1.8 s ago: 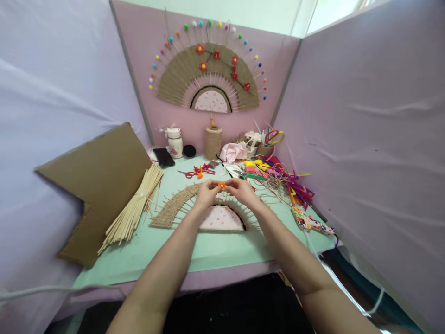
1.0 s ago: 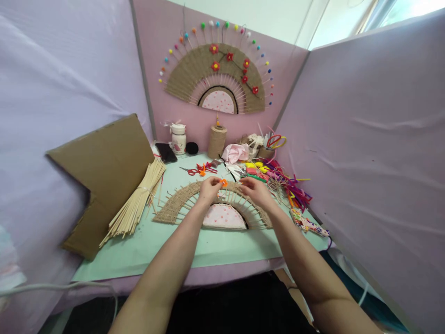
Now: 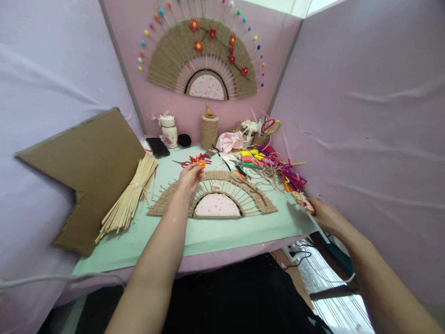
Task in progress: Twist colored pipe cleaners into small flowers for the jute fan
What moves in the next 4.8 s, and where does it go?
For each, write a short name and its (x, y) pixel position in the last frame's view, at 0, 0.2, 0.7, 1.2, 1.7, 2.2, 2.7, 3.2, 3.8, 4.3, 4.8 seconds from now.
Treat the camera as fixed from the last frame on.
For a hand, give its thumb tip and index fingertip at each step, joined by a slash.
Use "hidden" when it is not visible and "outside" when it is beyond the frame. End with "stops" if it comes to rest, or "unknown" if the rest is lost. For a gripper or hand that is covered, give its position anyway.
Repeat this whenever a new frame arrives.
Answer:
orange pipe cleaner flower: (202, 164) (203, 165) (205, 166) (211, 170) (214, 171) (214, 171) (221, 182) (226, 147) (224, 145) (209, 156) (211, 170)
floral patterned glue gun: (303, 201) (313, 193) (261, 174) (239, 182) (237, 181) (269, 169) (271, 167) (280, 159) (286, 156) (282, 156) (240, 168)
left hand: (203, 166)/(199, 165) (204, 165)/(200, 164) (210, 168)/(207, 167) (214, 172)/(211, 172) (216, 173)/(214, 172) (216, 172)/(213, 171) (223, 182)/(220, 180) (227, 148)/(224, 149) (225, 149)/(222, 145) (212, 158)/(208, 157) (215, 174)/(210, 170)
right hand: (305, 211)/(301, 203) (313, 203)/(309, 201) (252, 186)/(247, 181) (232, 193)/(231, 192) (231, 191)/(237, 202) (259, 176)/(260, 181) (262, 177)/(264, 178) (264, 173)/(264, 177) (269, 170)/(271, 176) (267, 174)/(272, 183) (230, 186)/(240, 198)

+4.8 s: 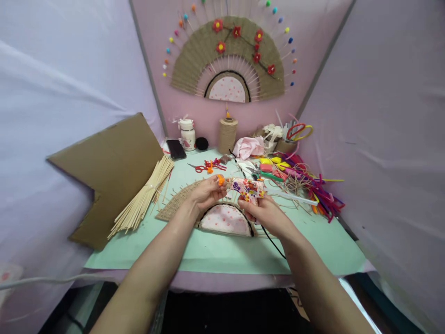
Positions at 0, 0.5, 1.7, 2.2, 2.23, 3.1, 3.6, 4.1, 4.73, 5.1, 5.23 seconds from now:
orange pipe cleaner flower: (221, 180) (220, 181) (221, 181) (221, 181) (221, 181) (222, 181) (222, 181) (222, 181) (221, 181) (217, 174) (214, 170)
floral patterned glue gun: (248, 189) (246, 189) (247, 189) (247, 189) (247, 189) (248, 188) (247, 189) (247, 189) (246, 190) (258, 184) (266, 185)
left hand: (225, 185)/(220, 179) (224, 185)/(221, 180) (224, 187)/(222, 181) (225, 186)/(222, 180) (225, 186)/(222, 180) (224, 183)/(220, 179) (223, 182)/(220, 179) (224, 182)/(220, 179) (223, 182)/(220, 179) (219, 176)/(214, 174) (216, 170)/(209, 169)
right hand: (240, 202)/(251, 216) (237, 202)/(247, 216) (237, 202)/(248, 217) (238, 202)/(248, 217) (237, 202)/(248, 217) (239, 201)/(249, 215) (237, 201)/(249, 217) (237, 201)/(248, 217) (238, 201)/(249, 218) (247, 195)/(256, 210) (253, 193)/(262, 207)

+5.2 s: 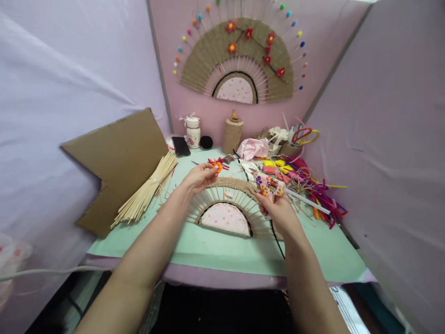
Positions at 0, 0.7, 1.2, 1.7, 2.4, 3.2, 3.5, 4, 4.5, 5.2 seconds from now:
orange pipe cleaner flower: (218, 168) (214, 179) (215, 178) (214, 178) (215, 179) (216, 178) (215, 179) hidden hidden (215, 177)
floral patterned glue gun: (269, 186) (270, 188) (270, 188) (270, 189) (269, 190) (269, 191) (269, 191) (268, 191) (268, 190) (306, 197)
left hand: (220, 168)/(213, 167) (214, 180)/(209, 173) (215, 180)/(210, 173) (215, 180)/(210, 173) (210, 176)/(213, 179) (215, 179)/(214, 179) (215, 179)/(214, 180) (216, 177)/(214, 180) (215, 177)/(216, 180) (211, 178)/(213, 162)
right hand: (256, 193)/(263, 208) (258, 197)/(264, 210) (259, 197)/(263, 209) (259, 198)/(262, 209) (258, 198)/(262, 211) (257, 199)/(262, 211) (257, 199)/(262, 211) (258, 199)/(261, 212) (257, 199)/(260, 212) (306, 210)/(304, 201)

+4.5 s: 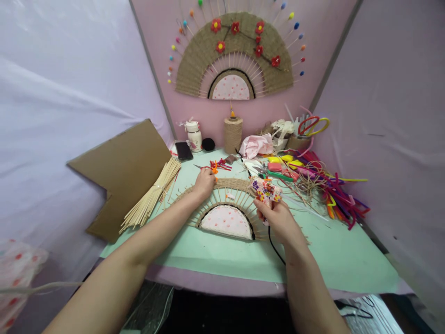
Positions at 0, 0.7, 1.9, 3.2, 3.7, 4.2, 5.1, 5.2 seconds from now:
floral patterned glue gun: (266, 190) (311, 195) (313, 226) stops
left hand: (215, 179)/(217, 182) (210, 180)/(212, 164) (211, 183)/(212, 171) (212, 179)/(213, 166) (211, 179)/(213, 167) (211, 178)/(212, 166) (210, 178)/(212, 166) (207, 177)/(209, 165)
right hand: (255, 200)/(260, 214) (313, 210)/(311, 199) (216, 183)/(217, 181) (216, 180)/(215, 182) (218, 179)/(217, 179) (218, 178)/(213, 178) (221, 176)/(215, 172) (224, 172)/(218, 168)

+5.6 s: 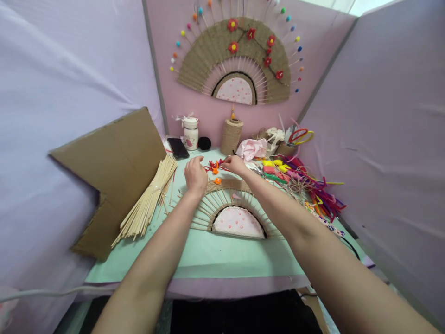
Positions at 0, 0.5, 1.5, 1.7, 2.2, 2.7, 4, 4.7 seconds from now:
green-handled pliers: (270, 177) (270, 177) (270, 177) (270, 177) (270, 177) (270, 177) (282, 153) (251, 189)
red pipe cleaner flower: (221, 164) (223, 164) (222, 163) (221, 164) (230, 170) (240, 182) (218, 168) (210, 168)
orange pipe cleaner flower: (215, 171) (219, 164) hidden hidden (191, 168) stops
left hand: (200, 166)/(204, 158) (201, 166)/(204, 158) (196, 165)/(194, 163) (199, 165)/(197, 163) (224, 173)/(227, 171) (237, 180)/(241, 180) (215, 165)/(218, 167) (208, 163)/(208, 163)
right hand: (222, 164)/(224, 167) (223, 162)/(223, 164) (224, 166)/(222, 165) (224, 168)/(222, 168) (233, 174)/(232, 174) (246, 183)/(243, 185) (297, 153)/(280, 154) (256, 194)/(247, 190)

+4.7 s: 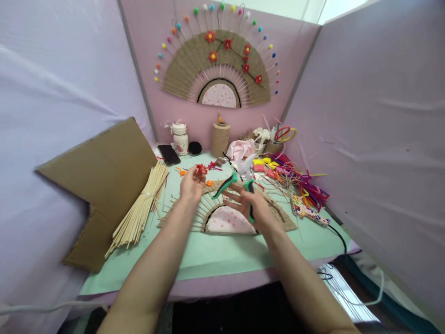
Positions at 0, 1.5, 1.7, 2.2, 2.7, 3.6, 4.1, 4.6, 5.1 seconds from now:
green-handled pliers: (237, 187) (230, 195) (232, 195) (233, 195) (233, 196) (215, 184) (203, 178) (202, 179) (206, 173)
red pipe cleaner flower: (200, 172) (212, 170) (213, 174) (217, 177) (218, 179) (199, 169) (190, 166) (186, 166) (183, 167)
left hand: (197, 167)/(198, 167) (210, 173)/(210, 169) (213, 176)/(213, 173) (218, 178)/(218, 174) (222, 180)/(219, 176) (203, 168)/(200, 167) (194, 165)/(188, 164) (192, 165)/(188, 164) (188, 165)/(183, 163)
right hand: (241, 192)/(234, 189) (236, 216)/(231, 208) (237, 215)/(229, 202) (238, 213)/(230, 196) (238, 213)/(230, 198) (218, 197)/(214, 190) (210, 193)/(203, 185) (206, 194)/(201, 186) (208, 185)/(203, 174)

